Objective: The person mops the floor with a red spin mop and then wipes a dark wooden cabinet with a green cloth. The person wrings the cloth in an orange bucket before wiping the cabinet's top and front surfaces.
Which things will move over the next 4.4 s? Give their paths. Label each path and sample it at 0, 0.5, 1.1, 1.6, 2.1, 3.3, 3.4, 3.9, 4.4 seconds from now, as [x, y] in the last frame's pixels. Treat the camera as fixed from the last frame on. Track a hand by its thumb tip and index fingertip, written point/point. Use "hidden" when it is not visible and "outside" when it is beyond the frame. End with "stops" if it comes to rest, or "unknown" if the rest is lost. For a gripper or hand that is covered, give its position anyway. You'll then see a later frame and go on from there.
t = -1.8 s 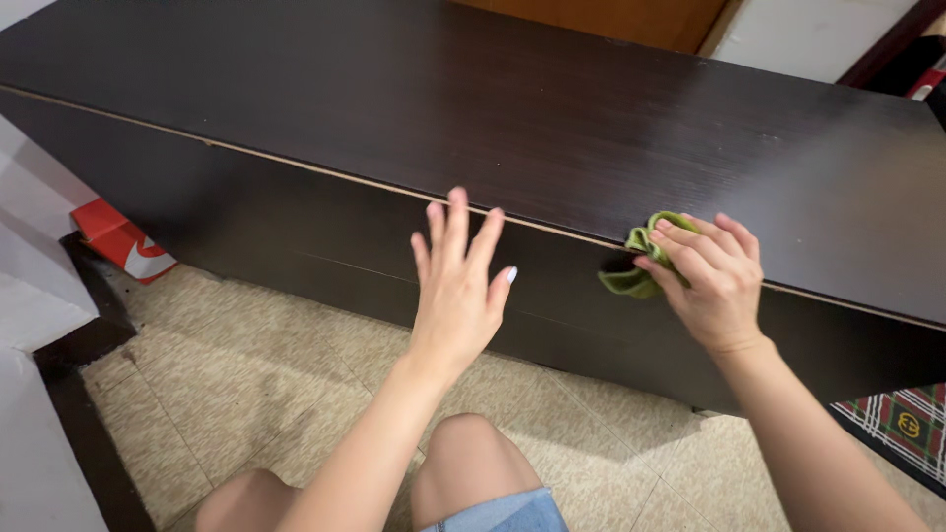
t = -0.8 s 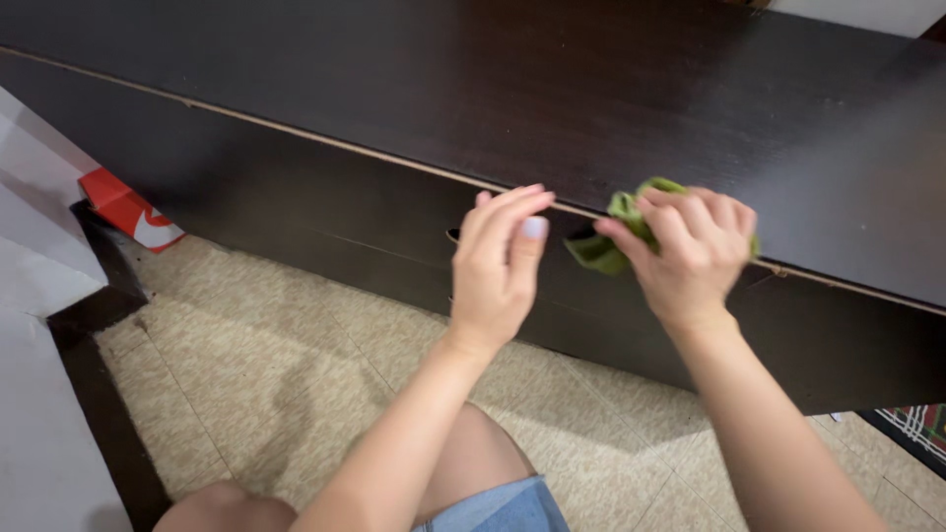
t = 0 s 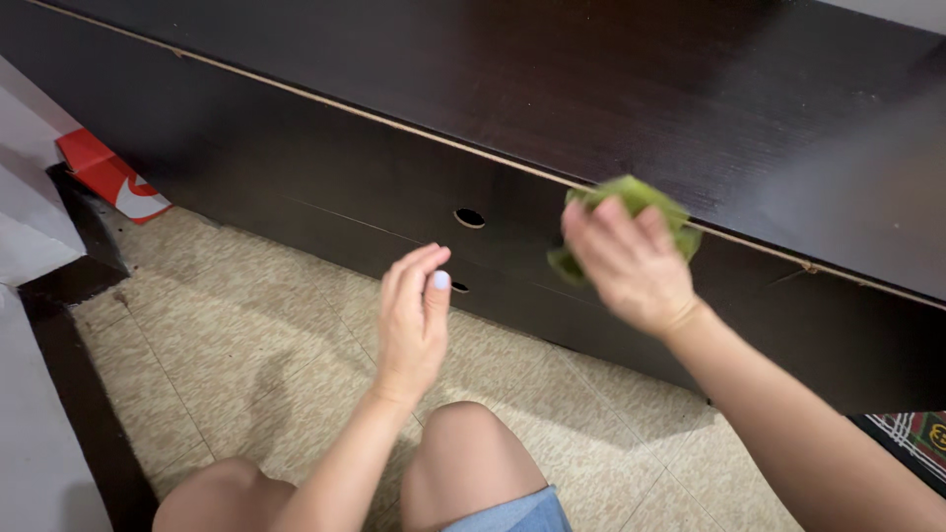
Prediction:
green cloth: [628, 222] [707, 226] [830, 266] [804, 238] [788, 230] [593, 255] [554, 257] [655, 351] [656, 314]
left hand: [441, 275]/[443, 252] [452, 281]/[448, 257] [535, 248]/[533, 208] [567, 201]/[560, 126] [571, 211]/[561, 130] [414, 327]/[395, 267] [426, 334]/[409, 274] [434, 339]/[409, 283] [553, 309]/[554, 238]
right hand: [603, 248]/[572, 222] [670, 250]/[649, 219] [791, 273]/[871, 234] [771, 247]/[800, 233] [761, 235]/[795, 229] [589, 298]/[566, 271] [566, 286]/[537, 265] [744, 356]/[698, 340] [706, 324]/[696, 301]

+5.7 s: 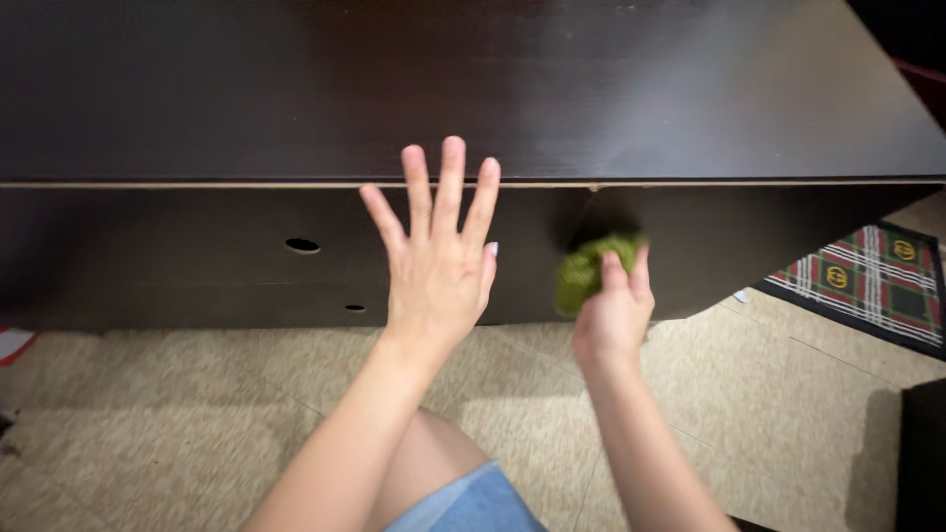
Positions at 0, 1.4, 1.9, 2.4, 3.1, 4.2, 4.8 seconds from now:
green cloth: [594, 267] [731, 233] [683, 233] [700, 235] [751, 276] [591, 332] [559, 322]
left hand: [493, 246]/[491, 161] [523, 262]/[541, 174] [563, 269]/[621, 196] [562, 266]/[623, 193] [560, 263]/[627, 194] [571, 269]/[637, 194] [537, 289]/[597, 214]
right hand: [611, 257]/[636, 237] [672, 232]/[752, 214] [632, 250]/[691, 218] [643, 243]/[707, 222] [766, 259]/[814, 264] [647, 315]/[626, 296] [576, 303]/[556, 280]

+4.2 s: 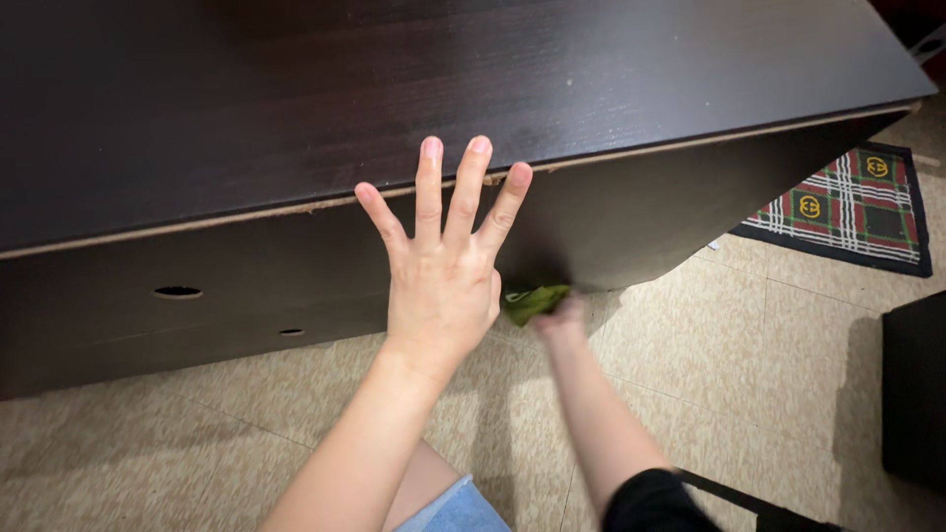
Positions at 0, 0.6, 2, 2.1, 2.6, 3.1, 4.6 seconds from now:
green cloth: [534, 303] [498, 301] [343, 309] [403, 298] [271, 342] [334, 343] [282, 371]
left hand: [475, 262]/[527, 167] [437, 294]/[481, 200] [118, 510]/[48, 442] [98, 530]/[24, 460] [71, 526]/outside outside outside
right hand: [587, 276]/[564, 259] [511, 278]/[488, 257] [371, 305]/[353, 291] [390, 291]/[373, 277] [295, 323]/[279, 311] [366, 369]/[312, 372] [292, 394]/[270, 391]

